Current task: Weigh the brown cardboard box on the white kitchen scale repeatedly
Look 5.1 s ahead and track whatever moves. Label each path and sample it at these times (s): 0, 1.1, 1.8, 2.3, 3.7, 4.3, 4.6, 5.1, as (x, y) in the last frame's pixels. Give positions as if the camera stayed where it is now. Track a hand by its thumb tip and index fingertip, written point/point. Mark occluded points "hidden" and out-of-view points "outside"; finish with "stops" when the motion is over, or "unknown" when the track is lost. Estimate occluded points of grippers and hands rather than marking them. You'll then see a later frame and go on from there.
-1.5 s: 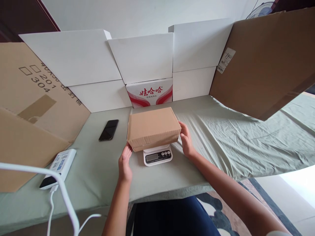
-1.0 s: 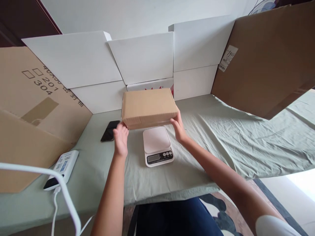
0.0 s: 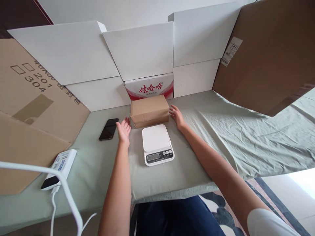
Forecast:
small brown cardboard box: (150, 111) (153, 127) (153, 128) (150, 110) (151, 122) (154, 127) (152, 127) (150, 109)
left hand: (113, 122)/(127, 116) (116, 158)/(130, 140) (117, 155)/(130, 140) (121, 119)/(131, 115) (121, 150)/(129, 135) (114, 158)/(121, 140) (118, 155)/(127, 140) (126, 119)/(133, 116)
right hand: (174, 109)/(171, 105) (177, 136)/(176, 121) (178, 133)/(176, 120) (167, 109)/(167, 101) (174, 133)/(174, 118) (184, 128)/(184, 118) (180, 129)/(175, 121) (164, 112)/(167, 102)

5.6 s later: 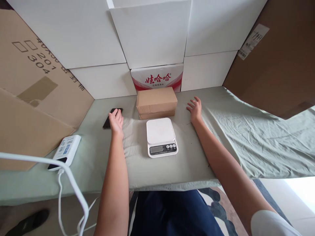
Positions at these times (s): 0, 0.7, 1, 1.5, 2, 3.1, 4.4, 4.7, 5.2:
small brown cardboard box: (157, 104) (160, 100) (159, 117) (160, 120) (160, 119) (158, 104) (159, 119) stops
left hand: (107, 113)/(118, 107) (124, 124)/(136, 114) (123, 147)/(135, 132) (119, 146)/(130, 130) (123, 146)/(134, 133) (127, 111)/(136, 109) (121, 148)/(134, 133) (124, 146)/(135, 133) (124, 145)/(135, 133)
right hand: (191, 101)/(192, 96) (181, 118)/(185, 101) (181, 136)/(185, 116) (187, 128)/(189, 113) (185, 131)/(185, 115) (177, 106)/(179, 97) (184, 133)/(185, 116) (184, 131)/(185, 116) (185, 129)/(186, 114)

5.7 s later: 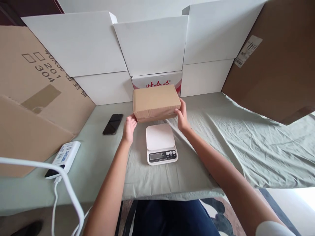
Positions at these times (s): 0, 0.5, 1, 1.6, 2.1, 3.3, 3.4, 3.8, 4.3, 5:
small brown cardboard box: (157, 103) (157, 110) (157, 110) (158, 123) (158, 124) (156, 110) (156, 110) (155, 103) (164, 126) (162, 123)
left hand: (125, 117)/(136, 112) (115, 118)/(127, 114) (124, 119)/(135, 116) (118, 151)/(134, 137) (109, 150)/(127, 136) (128, 118)/(137, 115) (128, 118)/(137, 116) (128, 122)/(133, 114) (128, 159)/(139, 141) (125, 149)/(137, 133)
right hand: (177, 110)/(178, 99) (182, 109)/(182, 104) (177, 113)/(175, 107) (188, 134)/(183, 121) (195, 126)/(192, 115) (174, 110)/(173, 105) (175, 110)/(173, 104) (175, 114)/(177, 100) (189, 140)/(191, 123) (186, 132)/(188, 115)

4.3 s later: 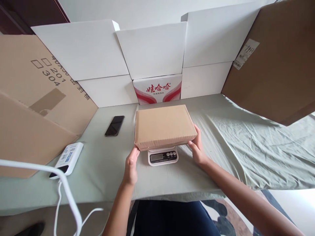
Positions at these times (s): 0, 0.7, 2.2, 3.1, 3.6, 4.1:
small brown cardboard box: (164, 127) (163, 125) (156, 108) (162, 126) (158, 104) (158, 111)
left hand: (130, 159)/(140, 142) (127, 149)/(138, 134) (125, 126)/(135, 117) (122, 151)/(132, 134) (127, 122)/(136, 113) (115, 120)/(119, 114)
right hand: (189, 141)/(191, 124) (186, 133)/(188, 117) (176, 120)/(178, 107) (188, 132)/(188, 119) (185, 110)/(181, 99) (188, 106)/(188, 101)

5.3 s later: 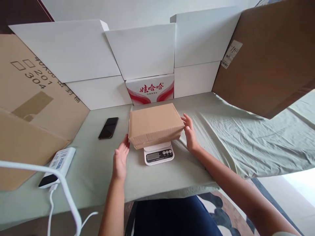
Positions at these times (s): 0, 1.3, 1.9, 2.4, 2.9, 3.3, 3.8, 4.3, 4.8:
small brown cardboard box: (156, 126) (152, 110) (155, 124) (156, 126) (148, 102) (151, 112) (151, 112) (153, 113) (154, 124)
left hand: (116, 148)/(129, 136) (124, 117)/(131, 115) (123, 156)/(133, 142) (123, 154)/(132, 139) (121, 120)/(128, 114) (125, 120)/(131, 117) (126, 121)/(133, 119) (128, 134)/(132, 126) (124, 147)/(127, 135)
right hand: (185, 126)/(182, 116) (171, 109)/(168, 105) (184, 130)/(179, 121) (187, 127)/(181, 118) (175, 104)/(170, 96) (172, 108)/(169, 104) (172, 109)/(168, 105) (179, 117)/(175, 107) (184, 127)/(179, 116)

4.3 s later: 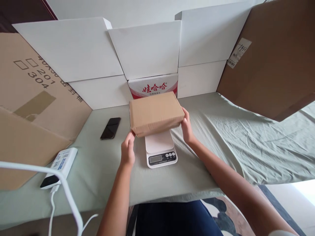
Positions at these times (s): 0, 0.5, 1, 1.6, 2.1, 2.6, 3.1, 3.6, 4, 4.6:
small brown cardboard box: (156, 114) (157, 125) (154, 111) (155, 112) (159, 125) (159, 123) (156, 112) (156, 110) (160, 124) (160, 126)
left hand: (130, 136)/(134, 126) (126, 149)/(129, 136) (130, 119)/(135, 117) (133, 119)/(138, 117) (130, 151)/(135, 139) (129, 144)/(134, 134) (133, 121)/(137, 119) (135, 121)/(139, 119) (130, 150)/(136, 140) (130, 148)/(135, 137)
right hand: (184, 118)/(179, 108) (188, 129)/(184, 117) (176, 112)/(173, 103) (175, 113)/(173, 105) (186, 133)/(183, 120) (188, 126)/(182, 114) (175, 111)/(173, 106) (175, 113)/(174, 104) (187, 133)/(184, 119) (192, 127)/(184, 117)

